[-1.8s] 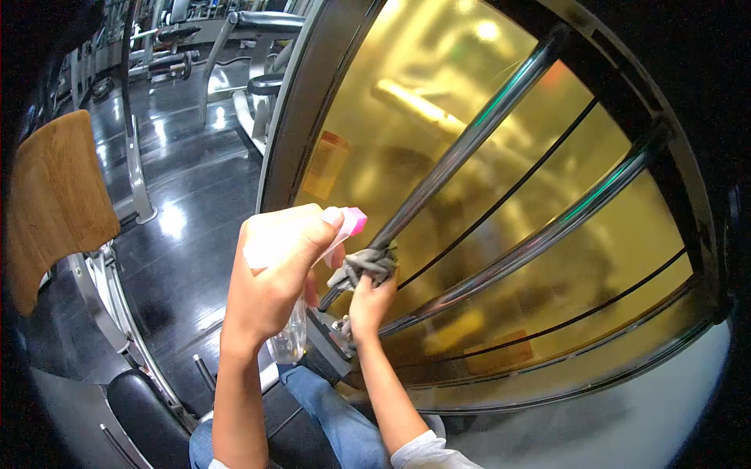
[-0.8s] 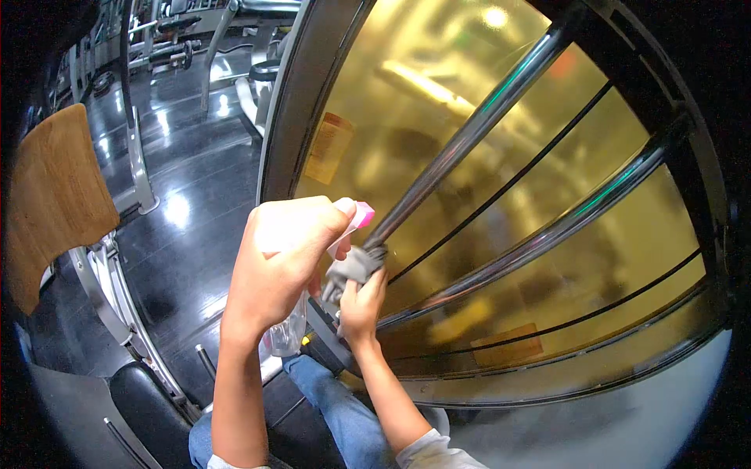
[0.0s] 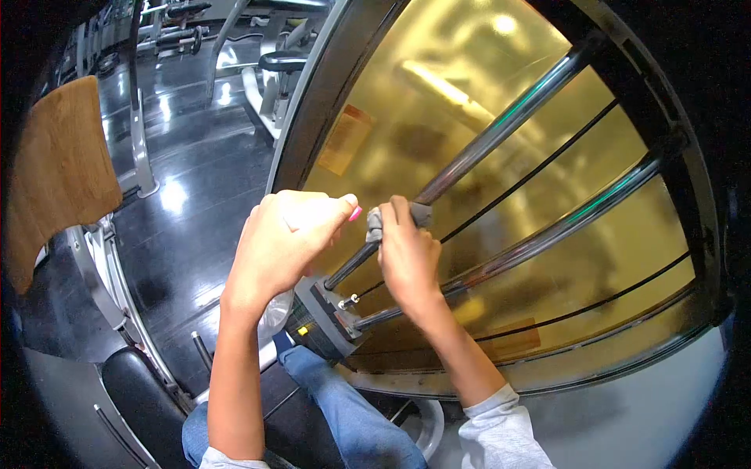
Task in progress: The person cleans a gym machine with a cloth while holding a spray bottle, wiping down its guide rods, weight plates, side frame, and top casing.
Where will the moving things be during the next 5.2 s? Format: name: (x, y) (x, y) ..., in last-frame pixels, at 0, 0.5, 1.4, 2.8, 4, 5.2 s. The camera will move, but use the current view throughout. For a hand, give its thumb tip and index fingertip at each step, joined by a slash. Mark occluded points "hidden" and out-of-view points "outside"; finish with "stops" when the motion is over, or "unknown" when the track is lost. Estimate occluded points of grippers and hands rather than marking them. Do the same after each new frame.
clear spray bottle with pink nozzle: (296, 252) (288, 255) (322, 273) (288, 288) (300, 324) (297, 326)
gray cleaning cloth: (397, 219) (346, 259) (342, 296) (339, 259) (349, 351) (332, 300)
left hand: (350, 201)/(332, 237) (342, 203)/(325, 240) (351, 240)/(337, 266) (310, 254)/(310, 275) (330, 300)/(317, 320) (305, 289)/(304, 307)
right hand: (388, 225)/(388, 216) (354, 258)/(355, 247) (341, 296)/(352, 272) (341, 263)/(329, 243) (355, 354)/(354, 329) (319, 317)/(311, 302)

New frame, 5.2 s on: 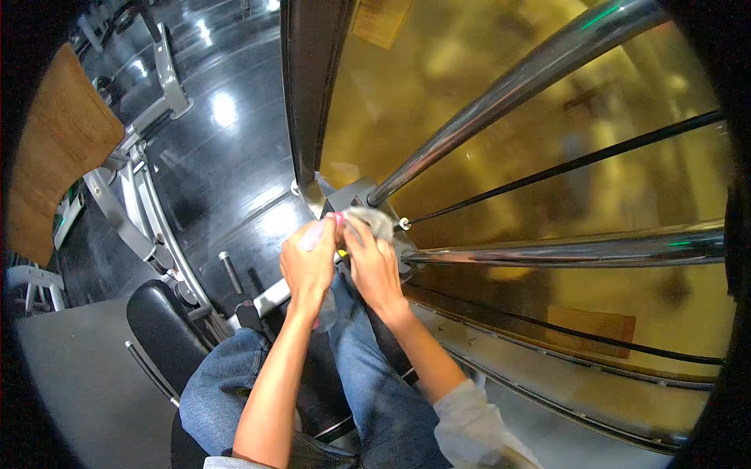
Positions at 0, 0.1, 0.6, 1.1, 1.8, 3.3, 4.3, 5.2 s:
clear spray bottle with pink nozzle: (318, 264) (312, 259) (302, 269) (310, 256) (316, 276) (311, 256) (300, 261) (283, 256)
gray cleaning cloth: (373, 226) (364, 203) (376, 239) (387, 278) (392, 284) (423, 239) (410, 300) (358, 203)
left hand: (331, 214)/(332, 236) (323, 207)/(326, 230) (317, 209)/(321, 237) (333, 210)/(334, 236) (345, 213)/(345, 236) (338, 208)/(334, 236) (316, 208)/(321, 233) (296, 201)/(301, 226)
right hand: (354, 248)/(344, 227) (346, 221)/(340, 199) (372, 257)/(373, 249) (391, 290)/(395, 283) (412, 270)/(412, 259) (414, 236)/(411, 240) (415, 282)/(416, 278) (354, 192)/(358, 177)

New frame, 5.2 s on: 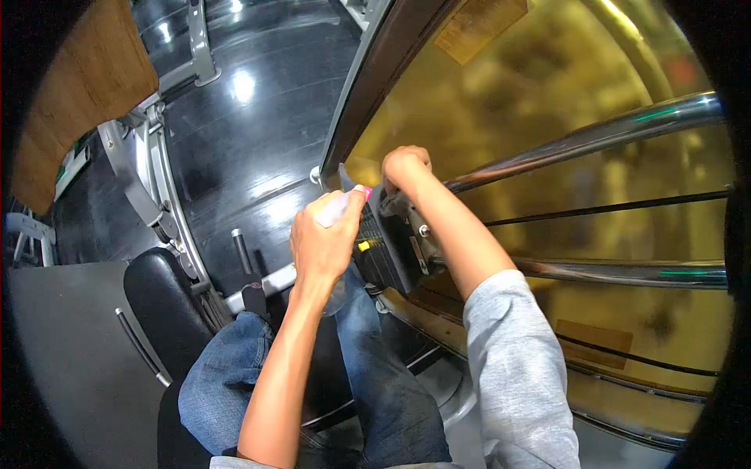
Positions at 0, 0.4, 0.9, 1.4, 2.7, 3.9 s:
clear spray bottle with pink nozzle: (333, 240) (335, 239) (335, 250) (340, 260) (381, 297) (379, 269)
gray cleaning cloth: (394, 199) (377, 170) (383, 227) (411, 299) (426, 323) (413, 300)
left hand: (360, 187)/(354, 213) (362, 188)/(354, 216) (363, 192)/(358, 219) (377, 209)/(365, 234) (435, 295)/(412, 290) (414, 258)/(394, 263)
right hand: (393, 189)/(398, 175) (370, 180)/(372, 179) (385, 241)/(385, 219) (409, 310)/(417, 287) (434, 317)/(434, 309) (416, 296)/(428, 282)

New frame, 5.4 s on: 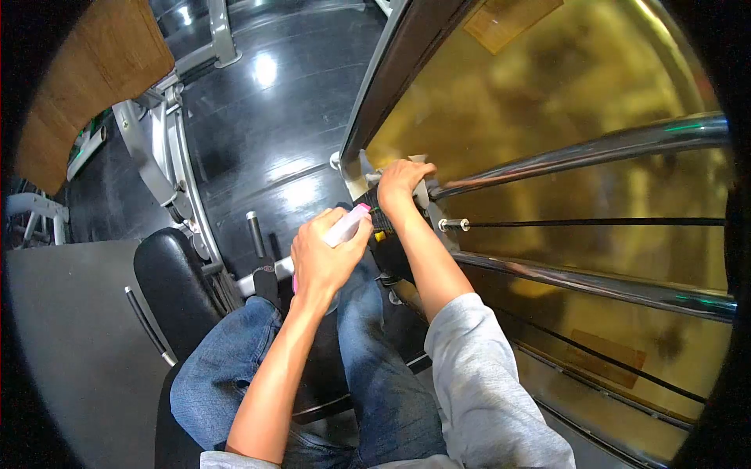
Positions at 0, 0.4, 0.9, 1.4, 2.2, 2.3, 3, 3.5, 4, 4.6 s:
clear spray bottle with pink nozzle: (334, 240) (332, 258) (335, 299) (375, 276) (354, 274) (340, 263) (334, 255) (334, 257) (340, 260) (331, 258)
gray cleaning cloth: (413, 178) (388, 188) (390, 295) (395, 307) (392, 278) (391, 259) (379, 253) (380, 267) (398, 293) (371, 264)
left hand: (366, 215)/(349, 228) (368, 238)/(347, 250) (369, 287)/(346, 291) (383, 234)/(385, 266) (354, 244)/(365, 259) (337, 233)/(354, 248) (327, 221)/(348, 237) (328, 223)/(345, 238) (341, 224)/(357, 242) (331, 222)/(346, 242)
right hand: (400, 170)/(407, 169) (395, 188)/(395, 183) (397, 287)/(400, 275) (402, 305)/(397, 301) (408, 280)/(395, 270) (409, 258)/(398, 251) (395, 245)/(382, 234) (392, 258)/(384, 252) (420, 286)/(405, 277) (381, 258)/(373, 254)

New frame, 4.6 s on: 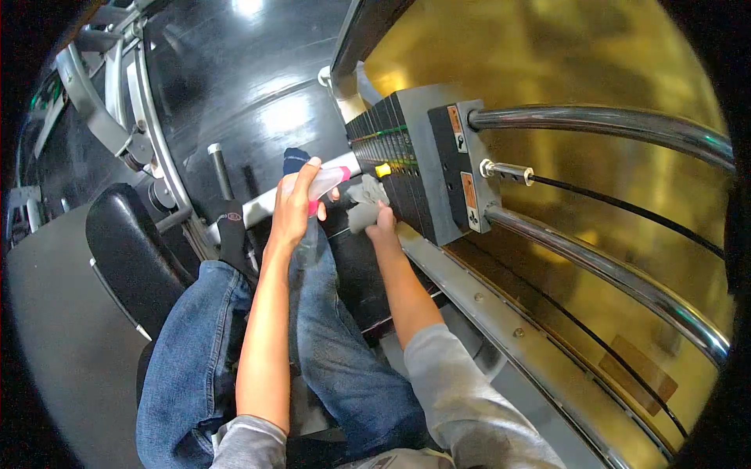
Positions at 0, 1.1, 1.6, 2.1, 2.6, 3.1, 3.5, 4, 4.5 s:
clear spray bottle with pink nozzle: (313, 206) (305, 197) (313, 199) (328, 183) (327, 170) (300, 174) (291, 178) (295, 175) (283, 173)
gray cleaning cloth: (366, 202) (366, 208) (379, 231) (366, 211) (415, 171) (381, 113) (350, 125) (370, 135) (389, 145)
left hand: (312, 154)/(335, 181) (302, 146)/(327, 170) (312, 148)/(333, 172) (333, 137)/(347, 167) (343, 129)/(353, 162) (299, 127)/(324, 148) (288, 136)/(313, 166) (296, 136)/(321, 167) (280, 131)/(309, 158)
right hand: (379, 195)/(369, 189) (379, 196)/(371, 195) (400, 222)/(394, 217) (378, 205)/(374, 203) (422, 210)/(398, 170) (385, 136)/(385, 132) (353, 133)/(355, 133) (355, 143)/(359, 138) (352, 149)/(356, 146)

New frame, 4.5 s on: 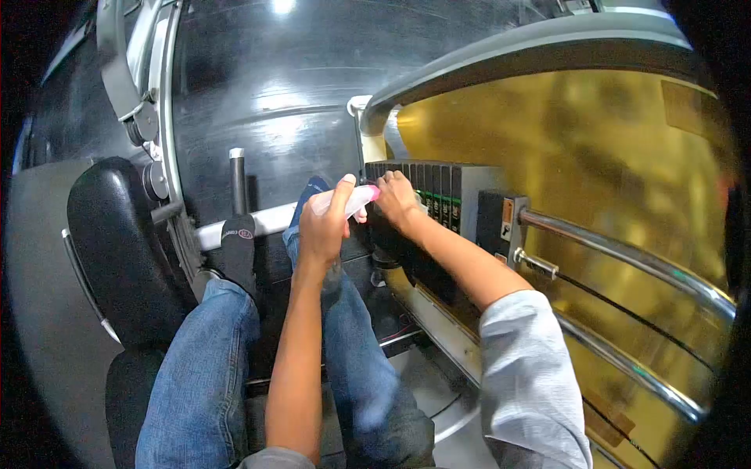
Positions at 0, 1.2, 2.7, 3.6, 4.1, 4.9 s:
clear spray bottle with pink nozzle: (337, 216) (353, 205) outside outside outside outside
gray cleaning cloth: (414, 199) (383, 162) (559, 431) outside outside (569, 456)
left hand: (347, 172)/(365, 206) (363, 156)/(381, 179) unknown
right hand: (379, 194)/(381, 191) (396, 157)/(396, 155) (590, 431)/(602, 397) outside/(567, 466) outside/(580, 460) (569, 458)/(580, 449)

